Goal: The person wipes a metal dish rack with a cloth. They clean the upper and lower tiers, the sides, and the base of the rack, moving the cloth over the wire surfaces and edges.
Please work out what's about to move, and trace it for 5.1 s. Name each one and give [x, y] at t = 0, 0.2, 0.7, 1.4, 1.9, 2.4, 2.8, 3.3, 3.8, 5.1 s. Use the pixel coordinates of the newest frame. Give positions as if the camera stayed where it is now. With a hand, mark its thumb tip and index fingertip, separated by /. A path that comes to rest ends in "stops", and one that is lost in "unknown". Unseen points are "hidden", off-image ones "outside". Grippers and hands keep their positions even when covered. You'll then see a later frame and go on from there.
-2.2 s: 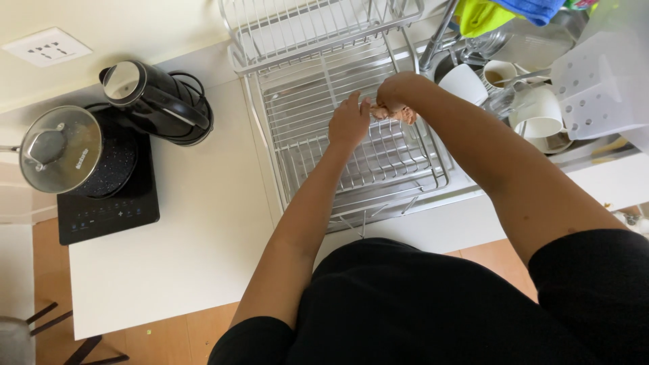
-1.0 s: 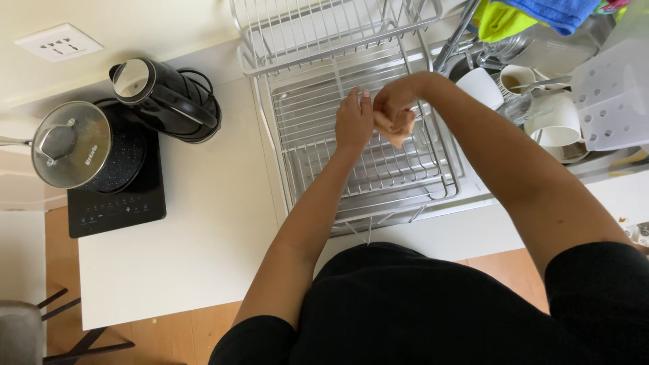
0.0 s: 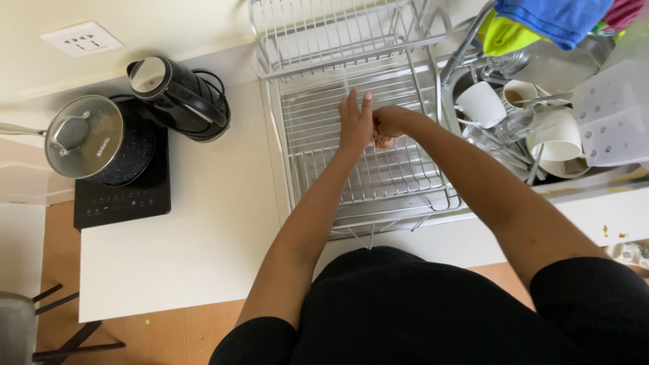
peach cleaning cloth: [383, 141] [374, 129] [377, 134] [373, 135] [369, 133] [372, 142] [367, 146] [363, 143] [364, 138] [343, 148]
left hand: [367, 94]/[353, 85] [354, 97]/[341, 84] [356, 107]/[340, 94] [351, 105]/[336, 94] [348, 103]/[334, 93] [345, 99]/[330, 88] [347, 106]/[330, 96] [325, 94]/[314, 89] [333, 97]/[318, 91] [318, 107]/[303, 98]
right hand: [379, 135]/[371, 129] [380, 127]/[375, 120] [363, 128]/[367, 130] [361, 131]/[361, 134] [353, 118]/[354, 120] [352, 136]/[343, 127] [348, 138]/[345, 127] [349, 131]/[342, 126] [347, 131]/[338, 125] [332, 145]/[323, 136]

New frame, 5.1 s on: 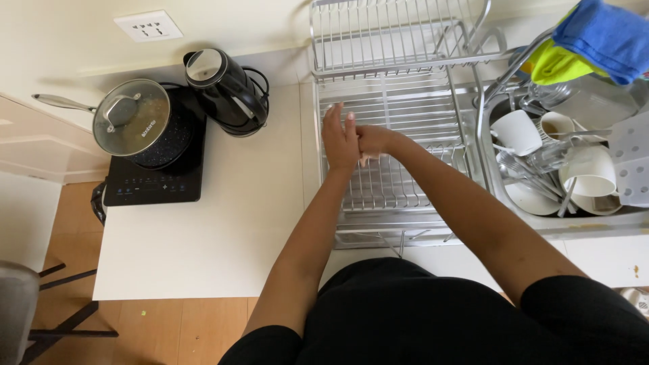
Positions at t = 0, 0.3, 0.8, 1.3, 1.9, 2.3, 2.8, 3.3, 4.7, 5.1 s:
peach cleaning cloth: [367, 158] [367, 162] [361, 159] [371, 162] [375, 148] [375, 157] [367, 144] [348, 167] [342, 161] [345, 167]
left hand: [351, 115]/[337, 104] [349, 119]/[335, 110] [345, 118]/[331, 111] [347, 118]/[333, 112] [347, 119]/[332, 113] [347, 117]/[332, 111] [344, 117]/[331, 109] [337, 116]/[331, 100] [325, 110]/[326, 95] [333, 112]/[332, 97]
right hand: [357, 153]/[348, 143] [348, 146]/[356, 153] [350, 136]/[359, 137] [360, 161]/[356, 162] [374, 145]/[367, 140] [373, 157]/[362, 153] [359, 136]/[359, 132] [335, 158]/[340, 159] [324, 141]/[327, 141] [330, 156]/[329, 150]

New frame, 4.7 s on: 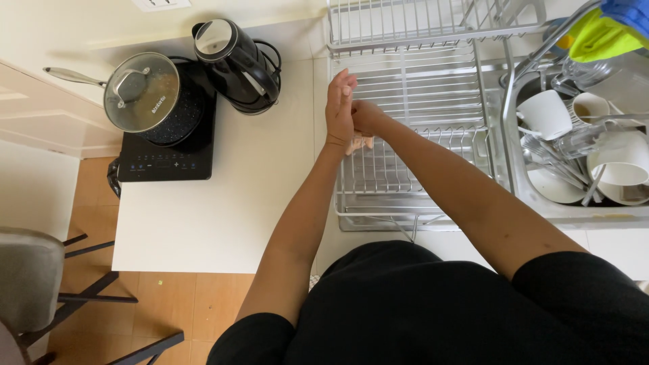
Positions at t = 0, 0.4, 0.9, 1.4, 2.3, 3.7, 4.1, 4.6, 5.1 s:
peach cleaning cloth: [360, 143] [363, 149] [373, 145] [417, 121] [413, 176] [450, 175] [448, 171] [453, 182] [442, 179]
left hand: [345, 87]/[347, 71] [353, 90]/[353, 73] [371, 93]/[364, 76] [399, 140]/[395, 114] [401, 142]/[390, 110] [443, 190]/[449, 143] [445, 187]/[450, 143] [436, 178]/[449, 140] [444, 183]/[450, 140]
right hand: [342, 121]/[345, 121] [348, 137]/[346, 130] [364, 135]/[358, 122] [420, 117]/[423, 113] [422, 182]/[419, 172] [464, 184]/[462, 173] [469, 183]/[460, 163] [474, 189]/[465, 174] [454, 188]/[446, 164]

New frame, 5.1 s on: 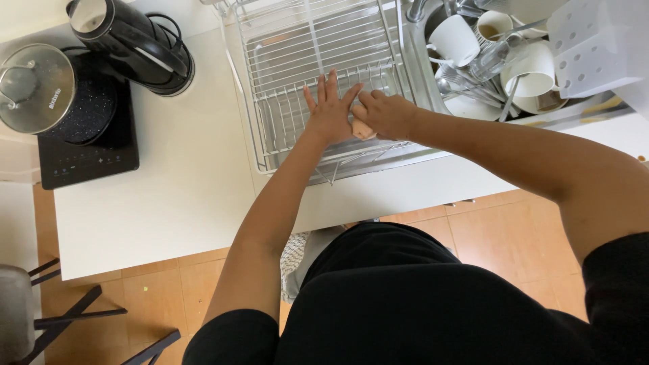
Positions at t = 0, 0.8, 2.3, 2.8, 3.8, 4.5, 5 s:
peach cleaning cloth: [362, 127] [367, 123] hidden [337, 135] [308, 143] [308, 123] [328, 111]
left hand: [364, 131]/[360, 84] [360, 117]/[361, 83] [309, 91]/[298, 83] [298, 95]/[288, 92] [268, 95]/[273, 85] [298, 125]/[291, 116] [310, 146]/[304, 129]
right hand: [377, 134]/[361, 111] [383, 132]/[369, 116] [338, 147]/[329, 127] [351, 136]/[337, 123] [318, 155]/[308, 138] [301, 130]/[305, 119] [314, 107]/[326, 104]

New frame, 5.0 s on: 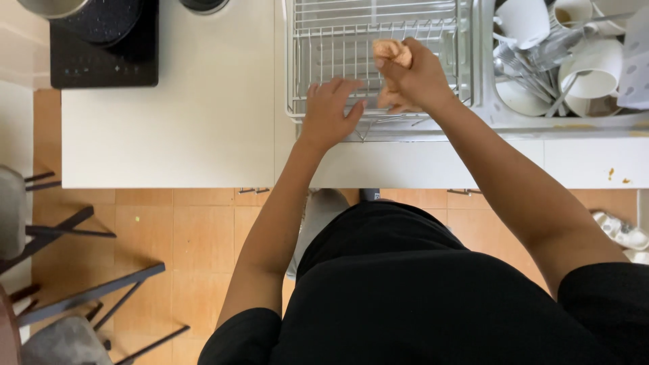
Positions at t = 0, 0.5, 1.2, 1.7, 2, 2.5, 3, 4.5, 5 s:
peach cleaning cloth: [391, 67] [430, 53] [381, 60] [374, 65] [373, 63] [371, 65] [369, 60] [349, 72] [330, 75]
left hand: [362, 103]/[360, 83] [361, 112]/[355, 103] [332, 137]/[366, 94] [322, 148]/[355, 96] [341, 135]/[350, 98] [343, 122]/[351, 98] [380, 135]/[365, 101] [316, 121]/[334, 98] [308, 88]/[305, 63]
right hand: [379, 59]/[390, 60] [429, 27]/[433, 32] [371, 55]/[379, 51] [362, 61]/[373, 60] [362, 59]/[373, 60] [361, 61]/[373, 60] [358, 63]/[372, 62] [338, 76]/[353, 68] [328, 72]/[333, 70]

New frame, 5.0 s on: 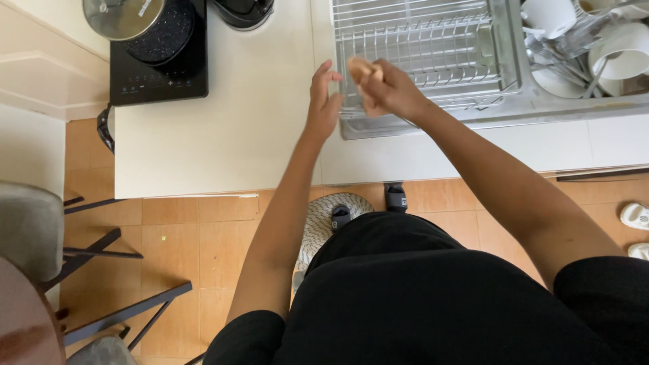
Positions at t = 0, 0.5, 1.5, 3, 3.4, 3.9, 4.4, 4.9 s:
peach cleaning cloth: [365, 79] [367, 105] [366, 65] [380, 44] [410, 79] [415, 61] [390, 116] [409, 111]
left hand: [342, 94]/[338, 70] [347, 74]/[348, 76] [347, 76]/[329, 51] [343, 74]/[333, 43] [392, 86]/[391, 50] [391, 71]/[380, 55] [385, 93]/[387, 90] [413, 115]/[394, 81]
right hand: [363, 76]/[367, 75] [367, 118]/[374, 109] [357, 75]/[364, 85] [387, 51]/[381, 49] [391, 93]/[379, 83] [407, 69]/[413, 60] [389, 127]/[391, 122] [413, 119]/[414, 116]

